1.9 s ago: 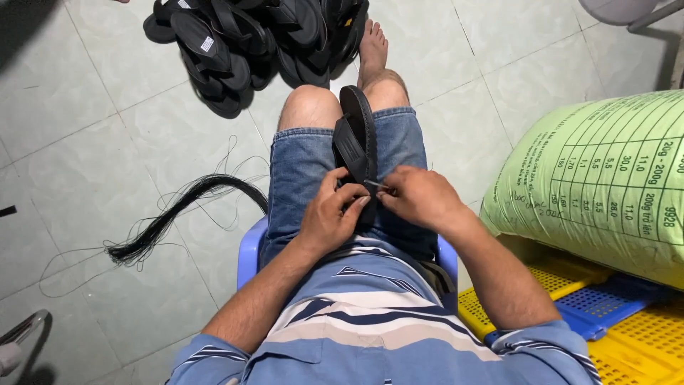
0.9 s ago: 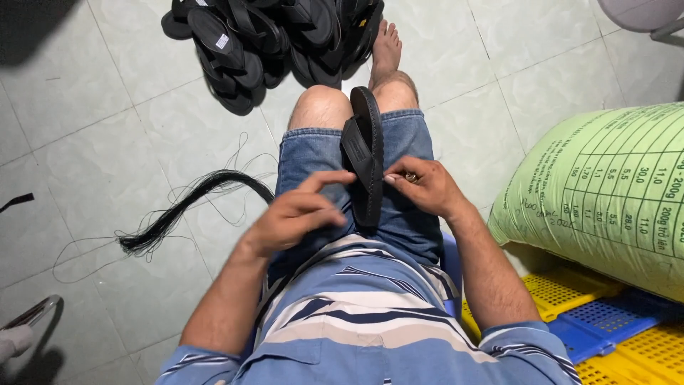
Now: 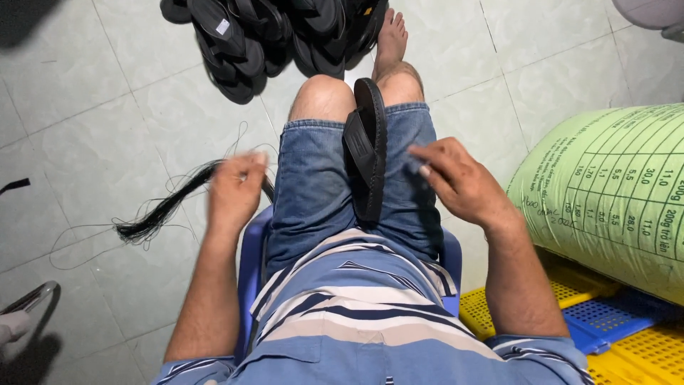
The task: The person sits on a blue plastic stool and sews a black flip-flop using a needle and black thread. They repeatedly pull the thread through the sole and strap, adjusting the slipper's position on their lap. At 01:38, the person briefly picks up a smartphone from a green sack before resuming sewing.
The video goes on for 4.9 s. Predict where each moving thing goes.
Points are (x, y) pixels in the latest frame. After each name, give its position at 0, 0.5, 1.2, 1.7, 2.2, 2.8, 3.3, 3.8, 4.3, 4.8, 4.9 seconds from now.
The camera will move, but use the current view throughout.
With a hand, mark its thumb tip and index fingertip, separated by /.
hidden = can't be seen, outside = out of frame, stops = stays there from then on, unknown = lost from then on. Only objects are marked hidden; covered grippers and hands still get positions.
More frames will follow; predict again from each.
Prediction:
sewing awl needle with wooden handle: (419, 168) (384, 175) (386, 174) (385, 174) (432, 170) (556, 157) (652, 146) (405, 177) (416, 176) (420, 213) (421, 220)
single strand of black thread: hidden hidden hidden hidden (404, 177) (443, 168) (464, 162) hidden hidden hidden hidden
left hand: (264, 158)/(270, 166) (369, 186)/(358, 172) (363, 181)/(364, 176) (351, 175)/(349, 161) (360, 179)/(367, 160) (373, 184)/(374, 180) (368, 198)/(369, 191) (348, 200)/(351, 203) (367, 182)/(363, 169) (269, 172)/(282, 182) (240, 167)/(230, 171)
right hand: (424, 170)/(410, 148) (398, 185)/(381, 172) (392, 181)/(384, 170) (389, 178)/(383, 168) (448, 176)/(423, 160) (389, 177)/(391, 186) outside (382, 171)/(384, 164) (392, 170)/(388, 163) (395, 233)/(392, 226) (405, 228)/(400, 209)

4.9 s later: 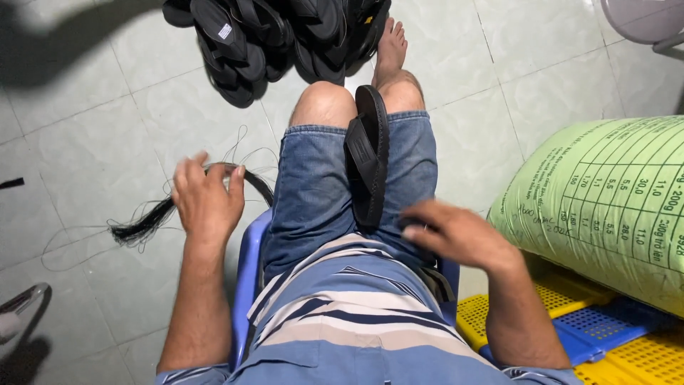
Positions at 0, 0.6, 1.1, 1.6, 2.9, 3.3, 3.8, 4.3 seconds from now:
sewing awl needle with wooden handle: (422, 227) (386, 179) (394, 179) (395, 179) (403, 187) (399, 187) (395, 188) (424, 189)
single strand of black thread: hidden hidden hidden hidden (363, 195) (377, 181) (389, 186) (403, 192)
left hand: (241, 172)/(231, 176) (369, 193)/(362, 183) (383, 189)/(387, 182) (383, 189)/(387, 183) (340, 211)/(338, 207) (366, 190)/(370, 180) (370, 197)/(381, 181) (364, 197)/(376, 169)
right hand: (407, 234)/(401, 216) (401, 191)/(386, 178) (405, 193)/(392, 176) (403, 181)/(391, 173) (404, 191)/(399, 182) (403, 190)/(394, 182) (399, 193)/(390, 183) (438, 195)/(417, 176)

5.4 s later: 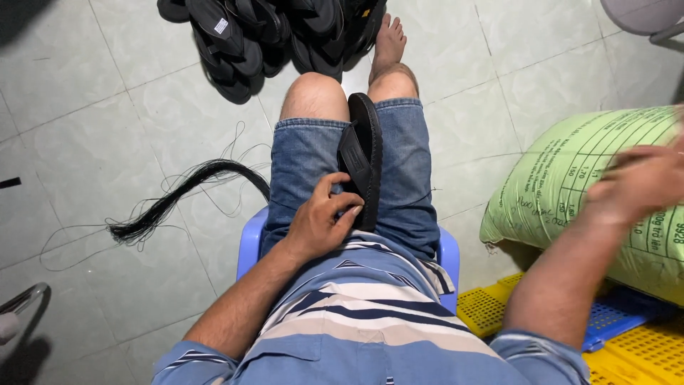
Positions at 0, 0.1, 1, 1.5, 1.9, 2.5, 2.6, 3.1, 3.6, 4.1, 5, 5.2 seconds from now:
sewing awl needle with wooden handle: (520, 161) (528, 159) (405, 186) (392, 184) (381, 183) (384, 187) (384, 188) (383, 186) (431, 179) (425, 190) (530, 157) (401, 191)
single strand of black thread: (481, 155) (465, 169) hidden hidden hidden hidden hidden hidden (403, 183) (427, 175) (468, 161) (467, 129)
left hand: (359, 211)/(360, 203) (348, 205)/(349, 184) (348, 190)/(355, 178) (255, 176)/(247, 170) (365, 195)/(358, 184) (340, 199)/(341, 194) (334, 210)/(335, 206) (358, 193)/(351, 177) (367, 193)/(370, 167) (378, 185)/(381, 180) (353, 203)/(352, 183) (347, 199)/(351, 191)
right hand: outside/(640, 155) (509, 146)/(516, 126) (382, 184)/(380, 180) (406, 189)/(396, 171) (395, 195)/(378, 180) (388, 192)/(377, 180) (389, 191)/(378, 179) (385, 187)/(377, 176) (439, 187)/(419, 167) (402, 204)/(393, 163) (512, 145)/(517, 124) (393, 191)/(386, 177)

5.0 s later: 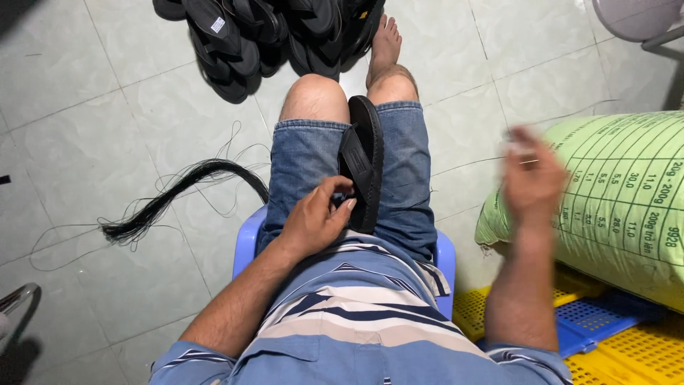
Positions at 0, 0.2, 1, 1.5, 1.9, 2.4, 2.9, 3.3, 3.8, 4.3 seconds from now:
black flip-flop: (362, 165) (362, 165) (360, 164) (362, 161) (361, 162) (363, 160) (366, 155) (362, 153) (376, 147) (372, 159)
sewing awl needle with wooden handle: (527, 160) (399, 193) (405, 185) (422, 203) (383, 184) (385, 184) (394, 183) (392, 184) (397, 182) (403, 180)
single strand of black thread: (465, 164) (465, 132) hidden hidden hidden hidden hidden hidden hidden hidden
left hand: (351, 205)/(349, 184) (345, 200)/(349, 192) (348, 194)/(359, 179) (250, 178)/(232, 175) (365, 201)/(355, 186) (364, 193)/(364, 187) (383, 194)/(383, 189) (380, 193)/(379, 194) (395, 201)/(407, 176) (360, 199)/(364, 189)
right hand: (509, 148)/(514, 128) (391, 193)/(384, 178) (381, 182)/(379, 179) (410, 214)/(403, 192) (396, 193)/(381, 180) (402, 192)/(382, 178) (400, 195)/(386, 177) (395, 186)/(384, 176) (411, 178)/(409, 173) (404, 184)/(396, 172)

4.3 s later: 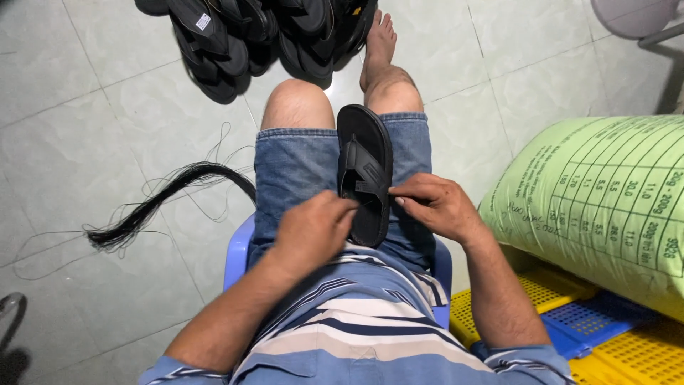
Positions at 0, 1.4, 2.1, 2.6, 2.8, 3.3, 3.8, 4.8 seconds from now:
sewing awl needle with wooden handle: (397, 197) (415, 204) (408, 204) (404, 204) (402, 204) (408, 202) (417, 188) (377, 202)
single strand of black thread: hidden (396, 208) hidden hidden hidden (437, 130) (438, 129) (431, 123)
left hand: (352, 216)/(356, 206) (389, 223)/(393, 203) (362, 221)/(365, 217) (345, 219)/(347, 204) (345, 232)/(349, 229) (350, 214)/(344, 199) (278, 214)/(295, 209) (366, 213)/(363, 210)
right hand: (397, 200)/(390, 188) (427, 213)/(408, 192) (405, 201)/(403, 206) (441, 191)/(438, 171) (383, 201)/(382, 195) (386, 199)/(380, 194) (409, 202)/(406, 169) (386, 211)/(371, 197)

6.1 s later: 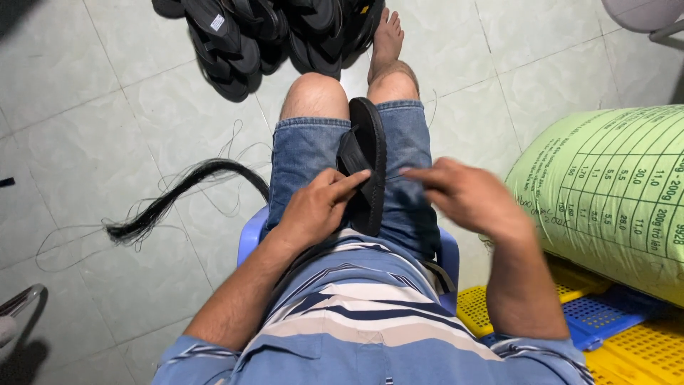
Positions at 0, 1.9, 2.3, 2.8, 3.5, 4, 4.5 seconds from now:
sewing awl needle with wooden handle: (419, 184) (645, 164) (404, 185) (413, 179) (400, 182) (391, 184) (393, 185)
left hand: (349, 193)/(366, 173) (353, 220)/(361, 207) (339, 220)/(350, 219) (356, 201)/(354, 186) (263, 185)/(259, 179) (367, 194)/(365, 192) (385, 198)/(385, 193)
right hand: (427, 196)/(404, 174) outside/(676, 109) (387, 185)/(386, 177) (390, 182)/(390, 180) (424, 199)/(411, 176) (401, 191)/(385, 178) (402, 196)/(390, 181)

